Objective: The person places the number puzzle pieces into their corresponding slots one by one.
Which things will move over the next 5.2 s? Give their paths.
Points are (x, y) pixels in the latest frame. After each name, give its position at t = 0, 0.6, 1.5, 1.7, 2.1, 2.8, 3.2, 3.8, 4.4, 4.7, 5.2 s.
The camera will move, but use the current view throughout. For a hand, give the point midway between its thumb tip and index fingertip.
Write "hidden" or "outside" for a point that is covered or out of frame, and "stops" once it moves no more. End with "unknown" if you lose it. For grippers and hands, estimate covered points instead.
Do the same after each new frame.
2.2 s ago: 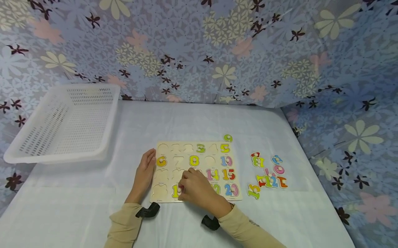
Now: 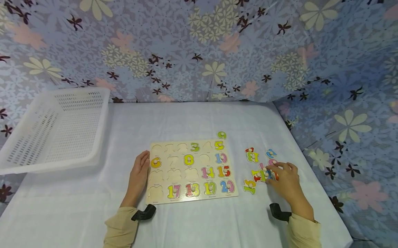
green and blue number 12 piece: (267, 176) (266, 177) (185, 176) (174, 176) stops
pink number 7 piece: (262, 167) (262, 167) (262, 167) (262, 167) (262, 167) (264, 167) (265, 167) (253, 156) (174, 161) stops
right hand: (271, 174) (272, 178) (191, 176) (181, 175) (179, 175) (253, 164) (270, 168) (257, 156) (180, 157) (177, 159) (181, 157)

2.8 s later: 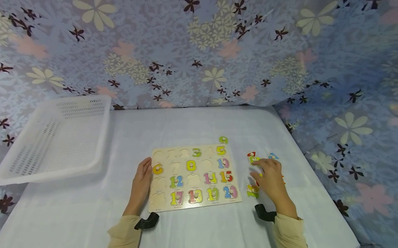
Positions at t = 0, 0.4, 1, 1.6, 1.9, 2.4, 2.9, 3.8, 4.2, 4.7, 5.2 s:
pink number 7 piece: (266, 171) (267, 171) (255, 160) (176, 167) stops
blue number 2 piece: (274, 156) (274, 156) (274, 156) (274, 156) (274, 156) (274, 156) (273, 157) (271, 157) (234, 150) (183, 152) (182, 153)
right hand: (255, 168) (272, 172) (258, 160) (181, 162) (178, 164) (182, 163) (247, 153) (275, 155) (239, 149) (189, 152) (188, 153)

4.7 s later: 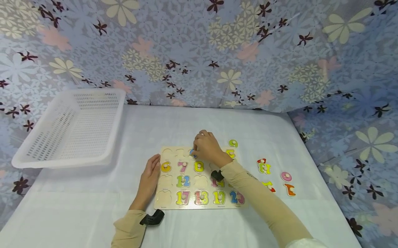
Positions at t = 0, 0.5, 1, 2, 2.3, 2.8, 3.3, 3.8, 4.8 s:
pink number 0 piece: (286, 176) (286, 176) (286, 176) (287, 177) (287, 177) (289, 176) (207, 153) (168, 154) (167, 154)
right hand: (199, 152) (198, 153) (245, 156) (292, 176) (291, 177) (293, 175) (211, 151) (172, 154) (253, 154)

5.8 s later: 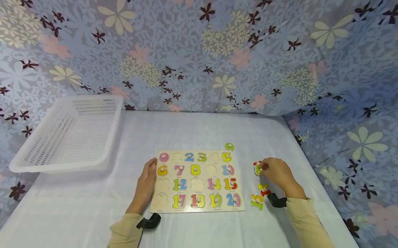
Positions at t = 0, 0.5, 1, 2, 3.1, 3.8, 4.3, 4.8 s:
green and yellow number 13 piece: (259, 169) (215, 175) (196, 184) stops
red-orange number 1 piece: (286, 192) (286, 192) (286, 192) hidden (245, 165) (175, 157) stops
right hand: (263, 170) (219, 173) (200, 182) (261, 174) (249, 163) (181, 155) (180, 154) (238, 159)

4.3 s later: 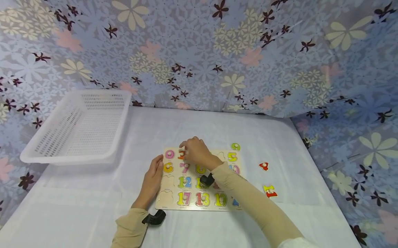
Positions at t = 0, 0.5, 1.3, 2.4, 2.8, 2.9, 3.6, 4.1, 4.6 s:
yellow and red number 11 piece: (269, 191) (269, 191) (269, 191) (271, 188) (270, 188) (269, 188) (181, 181) (167, 181) (167, 180)
right hand: (187, 152) (245, 159) (276, 190) (276, 190) (274, 188) (274, 188) (186, 182) (173, 181) (182, 171)

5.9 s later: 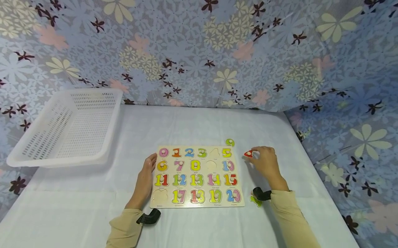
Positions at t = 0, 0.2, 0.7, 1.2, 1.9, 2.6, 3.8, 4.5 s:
red number 4 piece: (249, 154) (226, 153) (215, 152) stops
green and yellow number 16 piece: (256, 200) (256, 200) (256, 200) (256, 200) (256, 200) (246, 181) (159, 196) (160, 196)
right hand: (253, 154) (231, 154) (219, 152) (237, 154) (258, 197) (248, 184) (166, 196) (230, 142)

